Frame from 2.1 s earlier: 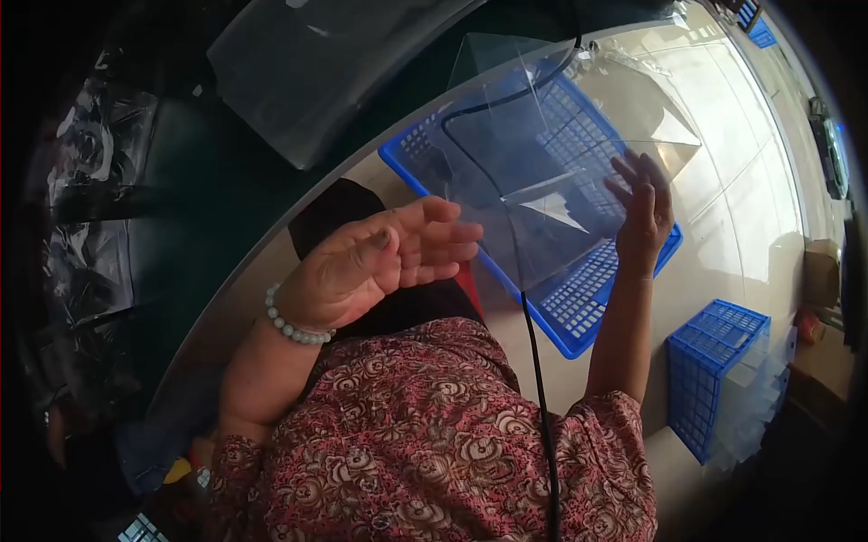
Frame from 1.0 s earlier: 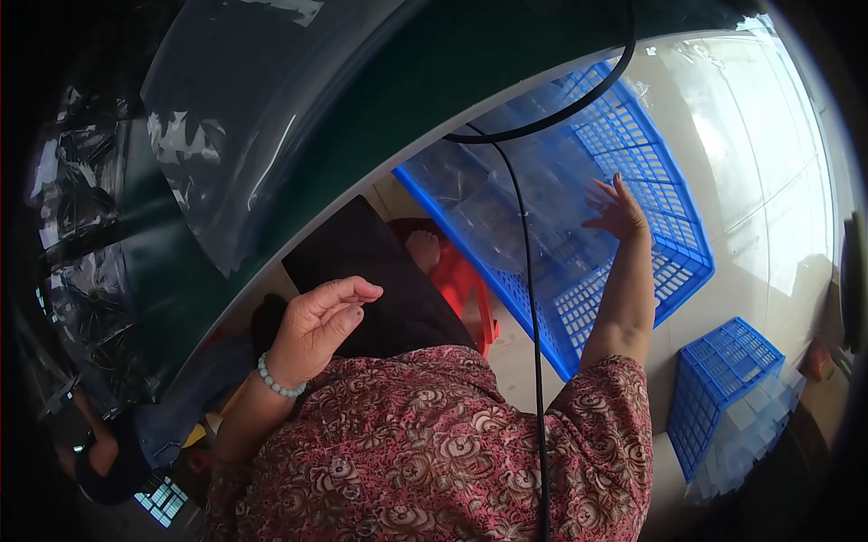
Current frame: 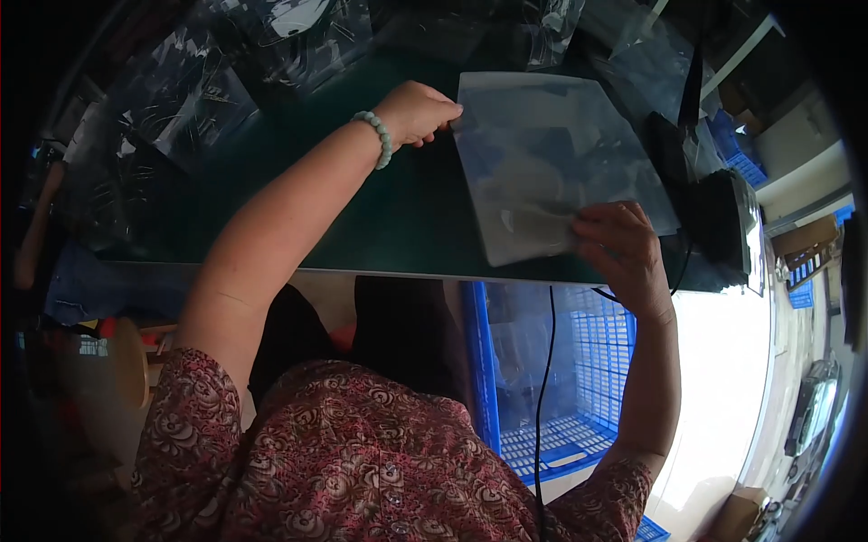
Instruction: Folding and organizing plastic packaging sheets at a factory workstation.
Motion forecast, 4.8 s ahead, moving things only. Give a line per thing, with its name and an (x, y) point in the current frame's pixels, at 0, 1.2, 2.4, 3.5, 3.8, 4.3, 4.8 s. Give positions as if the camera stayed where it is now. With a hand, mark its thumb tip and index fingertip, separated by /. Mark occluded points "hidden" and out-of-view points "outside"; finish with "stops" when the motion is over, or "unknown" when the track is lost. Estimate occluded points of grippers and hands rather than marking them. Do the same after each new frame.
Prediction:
clear plastic box sheet: (549, 163) (560, 164) (593, 143) (318, 171) (311, 169) (310, 178) (297, 186)
left hand: (461, 103)/(455, 111) (456, 94)/(467, 97) (531, 101)/(518, 115) (331, 173)/(336, 97) (288, 156)/(302, 139) (325, 263)/(324, 240) (329, 269)/(331, 246)
right hand: (584, 247)/(580, 223) (587, 241)/(584, 228) (590, 244)/(593, 225) (398, 172)/(418, 159) (415, 176)/(430, 179) (416, 186)/(433, 178) (381, 273)/(377, 244)

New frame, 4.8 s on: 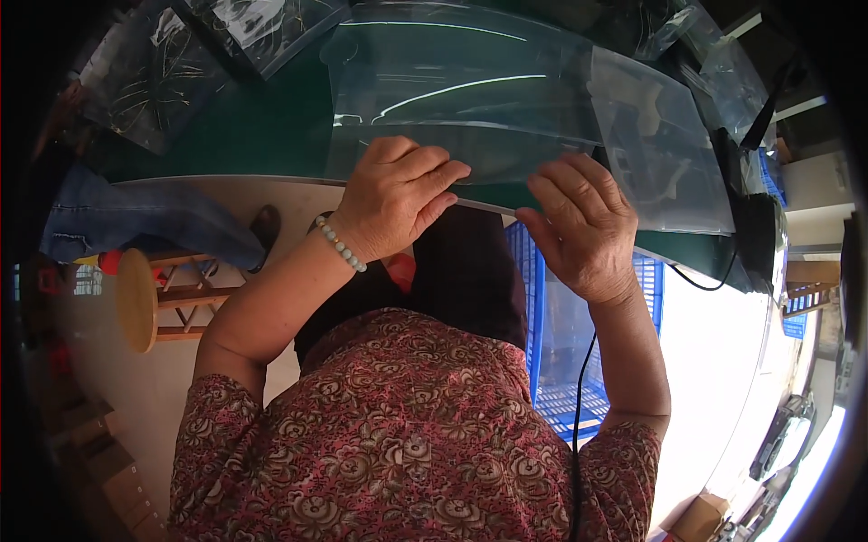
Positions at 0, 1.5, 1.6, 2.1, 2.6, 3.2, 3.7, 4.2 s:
clear plastic box sheet: (461, 98) (436, 107) (443, 106) (443, 112) (404, 144) (329, 242) (272, 332) (327, 309)
left hand: (446, 199)/(462, 174) (480, 212)/(513, 177) (475, 224)/(512, 181) (434, 258)/(452, 209) (353, 222)/(381, 221) (253, 311)/(269, 306) (258, 376)/(255, 359) (260, 274)/(279, 266)
right hand: (524, 213)/(540, 183) (443, 66)/(461, 33) (441, 62)/(461, 35) (413, 43)/(436, 16) (418, 29)/(461, 34) (497, 186)/(488, 201) (305, 310)/(288, 309) (380, 310)/(351, 302)

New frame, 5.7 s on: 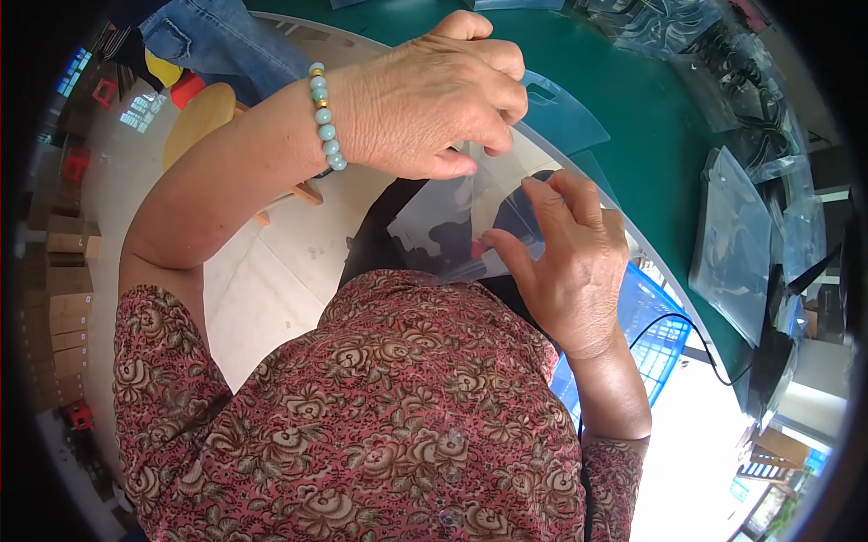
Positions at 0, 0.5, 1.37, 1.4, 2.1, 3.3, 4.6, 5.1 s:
clear plastic box sheet: (495, 183) (504, 189) (478, 157) (476, 156) (468, 155) (529, 193) (528, 215) (490, 193)
left hand: (478, 128)/(487, 130) (460, 173)/(454, 176) (393, 172)/(411, 118) (390, 173)/(407, 121) (416, 220)/(410, 200) (445, 246)/(448, 217) (442, 281)/(454, 279) (400, 222)/(395, 218)
right hand: (510, 228)/(533, 189) (503, 234)/(510, 232) (571, 189)/(591, 179) (566, 193)/(583, 176) (528, 235)/(529, 201) (554, 270)/(558, 252) (521, 355)/(538, 287) (557, 224)/(556, 212)

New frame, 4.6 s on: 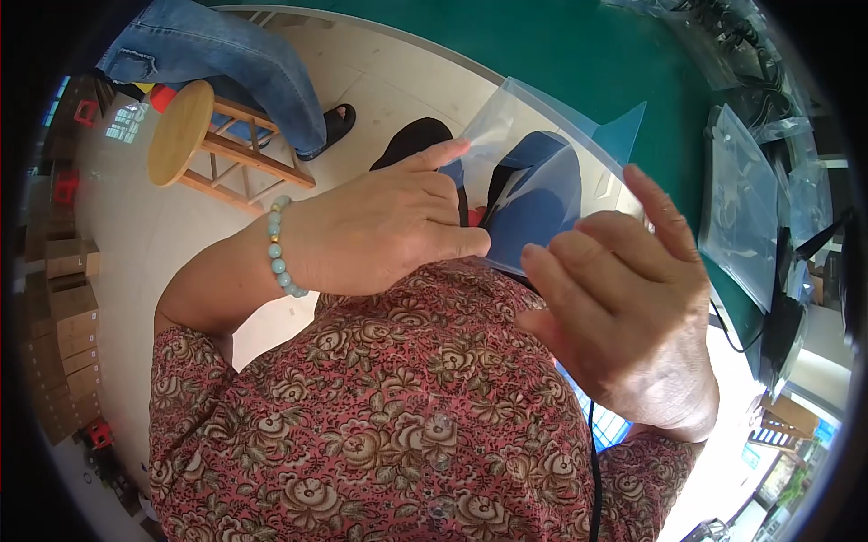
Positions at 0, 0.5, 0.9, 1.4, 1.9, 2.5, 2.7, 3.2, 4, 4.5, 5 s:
clear plastic box sheet: (536, 183) (493, 161) (459, 133) (495, 176) (507, 198) (515, 215) (514, 212) (547, 220) (566, 109) (564, 122) (508, 159)
left hand: (448, 257)/(461, 254) (398, 198)/(393, 195) (386, 181)/(370, 184) (415, 156)/(418, 146) (456, 193)/(440, 162) (457, 245)/(428, 230) (463, 246)/(437, 220) (507, 305)/(488, 289) (574, 261)/(629, 281) (329, 109)/(351, 100) (586, 223)/(650, 140)
right hand: (535, 333)/(551, 261) (568, 192)/(567, 179) (568, 123)/(573, 89) (579, 146)/(597, 121) (572, 242)/(588, 186) (578, 277)/(590, 266) (576, 280)/(589, 266) (575, 243)/(579, 159) (629, 97)/(608, 104) (693, 143)/(662, 139) (587, 98)/(573, 103)

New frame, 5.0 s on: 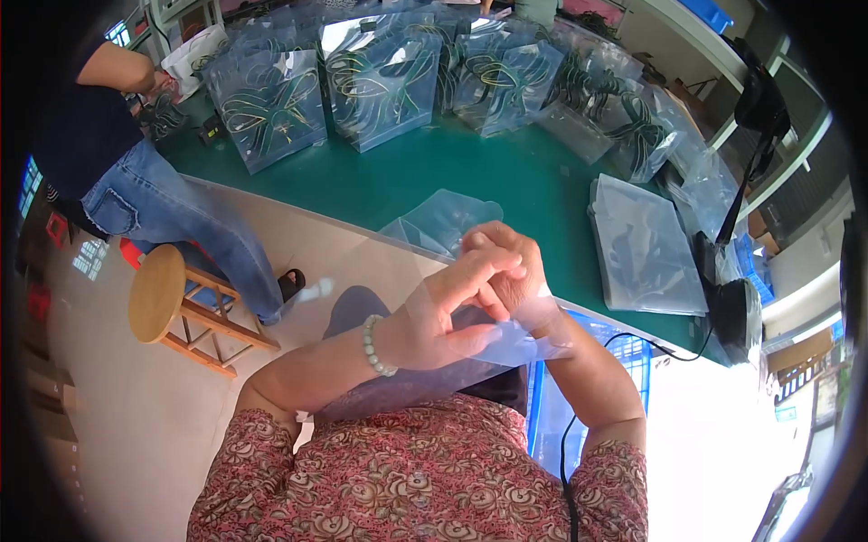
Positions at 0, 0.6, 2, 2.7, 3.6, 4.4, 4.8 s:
clear plastic box sheet: (427, 305) (455, 305) (429, 333) (442, 333) (433, 354) (459, 348) (459, 337)
left hand: (490, 329)/(513, 255) (542, 367)/(579, 330) (511, 331)/(508, 312) (490, 314)/(481, 295) (501, 345)/(509, 329) (512, 324)/(511, 309) (514, 319)/(520, 304)
right hand: (470, 241)/(465, 247) (523, 246)/(508, 261) (507, 333)/(518, 289) (531, 304)/(521, 304) (525, 367)/(515, 325) (526, 331)/(528, 314) (540, 366)/(536, 320)

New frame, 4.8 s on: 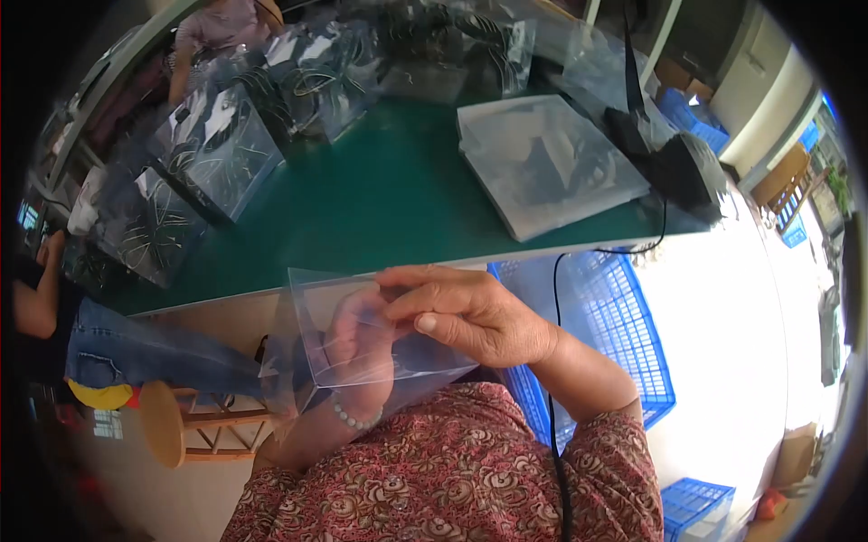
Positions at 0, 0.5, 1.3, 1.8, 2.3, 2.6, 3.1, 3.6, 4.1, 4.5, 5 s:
clear plastic box sheet: (366, 346) (641, 315) (591, 344) (563, 337) (563, 337) hidden hidden hidden hidden hidden hidden
clear plastic box sheet: hidden hidden hidden hidden (539, 165) (539, 165) (520, 192) (439, 192) (364, 203) (374, 225) (380, 235)
left hand: (382, 313)/(384, 296) (539, 277)/(564, 299) (500, 322)/(505, 320) (533, 335)/(541, 321) (519, 243)/(509, 197) (514, 197)/(508, 197) (445, 159)/(438, 162) (339, 167)/(338, 141) (262, 192)/(263, 172) (268, 196)/(268, 192) (314, 233)/(301, 238)
right hand: (414, 351)/(389, 309) (648, 348)/(669, 303) (639, 336)/(633, 342) (623, 341)/(603, 344) (689, 295)/(692, 291) (596, 192)/(587, 175) (567, 242)/(562, 230) (520, 175)/(525, 154) (432, 150)/(444, 140) (393, 171)/(414, 165) (402, 176)/(423, 156)

